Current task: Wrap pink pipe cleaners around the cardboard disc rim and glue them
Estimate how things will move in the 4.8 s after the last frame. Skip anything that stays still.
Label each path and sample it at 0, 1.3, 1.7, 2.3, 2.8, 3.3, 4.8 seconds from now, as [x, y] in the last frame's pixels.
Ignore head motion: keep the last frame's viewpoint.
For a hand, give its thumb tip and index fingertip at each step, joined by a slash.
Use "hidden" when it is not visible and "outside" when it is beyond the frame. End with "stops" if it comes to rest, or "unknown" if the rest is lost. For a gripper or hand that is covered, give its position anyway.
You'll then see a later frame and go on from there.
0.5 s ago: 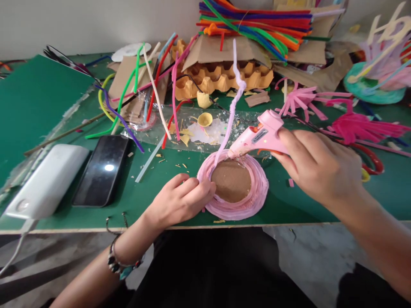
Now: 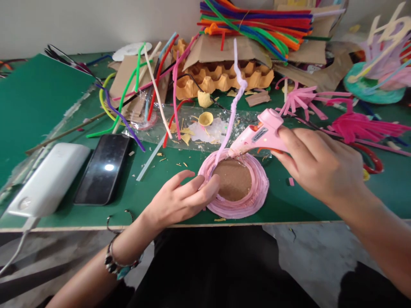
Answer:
pink hot glue gun: [265, 135] [266, 134] [275, 136] [278, 138] [284, 144] [280, 141] [269, 158]
left hand: [208, 189]/[217, 187] [222, 213]/[215, 191] stops
right hand: [272, 149]/[280, 133] [287, 143]/[287, 132] [286, 150]/[294, 132] [293, 149]/[296, 134] [312, 152]/[310, 139] [293, 153]/[301, 134] [306, 175]/[287, 154]

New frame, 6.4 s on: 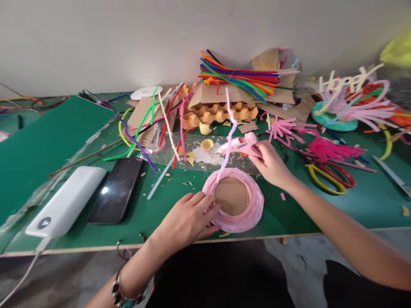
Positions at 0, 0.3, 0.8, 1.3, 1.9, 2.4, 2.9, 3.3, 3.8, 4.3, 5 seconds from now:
long pale pink pipe cleaner: [231, 133] [231, 133] [231, 134] [229, 122] [329, 117] [337, 203] [321, 168] [318, 165] [318, 166] [316, 166] [313, 167]
left hand: [216, 225]/[217, 209] [216, 226]/[217, 210] [218, 232]/[217, 216] [225, 239]/[222, 219] [208, 207]/[212, 204] [215, 188]/[215, 187] [218, 185]/[216, 185] stops
right hand: [252, 155]/[249, 149] [252, 158]/[249, 151] [261, 154]/[261, 131] [221, 168]/[221, 173] [265, 171]/[257, 180] [272, 188]/[247, 184] [259, 186]/[248, 187] [250, 184]/[240, 184] [248, 186]/[238, 186] [247, 186]/[234, 182] [248, 189]/[235, 186]

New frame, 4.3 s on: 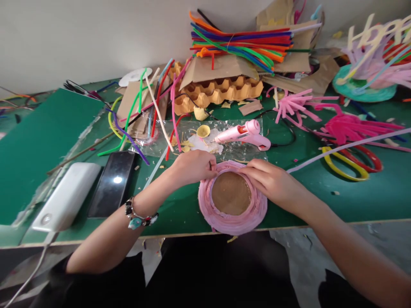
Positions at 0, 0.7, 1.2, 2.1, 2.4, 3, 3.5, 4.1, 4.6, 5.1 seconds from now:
long pale pink pipe cleaner: [334, 151] [329, 152] [329, 154] [325, 149] [325, 148] [321, 149] [319, 149] stops
left hand: [215, 174]/[210, 175] [215, 173]/[210, 174] [218, 171]/[205, 168] [209, 187]/[192, 196] [212, 176]/[202, 178] [214, 177]/[210, 178] [204, 175]/[209, 181] [205, 181]/[214, 184] [206, 184]/[211, 184] [208, 177]/[214, 177]
right hand: [246, 177]/[232, 172] [248, 179]/[234, 177] [247, 180]/[233, 177] [243, 177]/[231, 181] [241, 176]/[228, 179] stops

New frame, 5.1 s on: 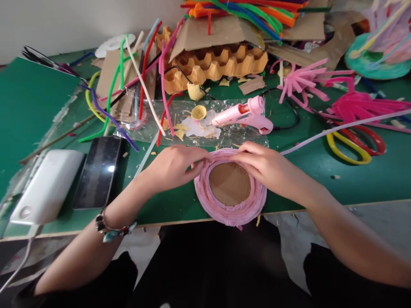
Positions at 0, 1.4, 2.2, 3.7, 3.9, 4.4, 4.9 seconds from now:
long pale pink pipe cleaner: [331, 130] [339, 133] [341, 134] [343, 155] [333, 145] [318, 153] [316, 154]
left hand: [204, 163]/[211, 163] [214, 159]/[212, 161] [227, 154]/[226, 151] [223, 160]/[223, 146] [217, 167]/[210, 150] [217, 163]/[212, 161] [221, 159]/[222, 160]
right hand: [240, 161]/[227, 165] [241, 164]/[232, 166] [240, 163]/[230, 168] [248, 167]/[234, 167] [241, 162]/[234, 165] [237, 161]/[232, 164] [236, 162]/[232, 165]

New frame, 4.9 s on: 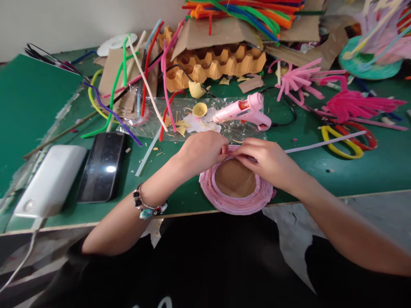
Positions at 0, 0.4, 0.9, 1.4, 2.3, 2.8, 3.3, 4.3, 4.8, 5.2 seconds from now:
long pale pink pipe cleaner: [311, 146] [313, 146] [316, 148] [318, 149] [321, 153] [319, 153] [324, 160] [334, 67] [209, 45] [236, 45]
left hand: [222, 154]/[223, 155] [223, 153]/[220, 154] [224, 155]/[221, 153] [225, 156]/[222, 153] [223, 154]/[221, 155] [226, 152]/[221, 153] [230, 155]/[220, 152] [231, 156]/[223, 150] unknown
right hand: [236, 156]/[232, 160] [238, 155]/[234, 158] [242, 157]/[233, 160] [243, 158]/[232, 158] [248, 162]/[238, 164] [247, 163]/[235, 163] [248, 165]/[235, 162] [245, 132]/[232, 146] [221, 125]/[213, 140] [227, 117]/[228, 127]

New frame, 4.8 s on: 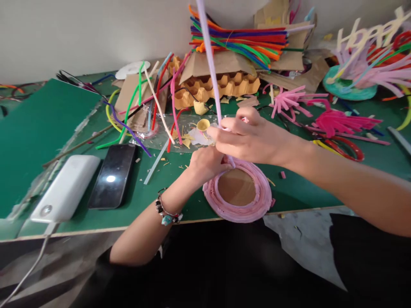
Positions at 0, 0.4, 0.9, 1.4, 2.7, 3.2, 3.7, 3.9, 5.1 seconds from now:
cardboard disc with pink wrapped rim: [237, 188] [237, 188] [236, 188] [237, 187] [226, 187] stops
long pale pink pipe cleaner: [214, 81] [234, 78] [196, 107] [180, 119] [129, 106] [171, 99] [210, 88] [188, 91] [220, 97]
right hand: [223, 140]/[216, 152] [227, 133]/[228, 141] [213, 140]/[215, 144] [309, 118]/[299, 120] [243, 210]/[234, 179] [242, 209]/[235, 179] [243, 209]/[235, 178] [243, 209]/[235, 179] [230, 212]/[226, 209]

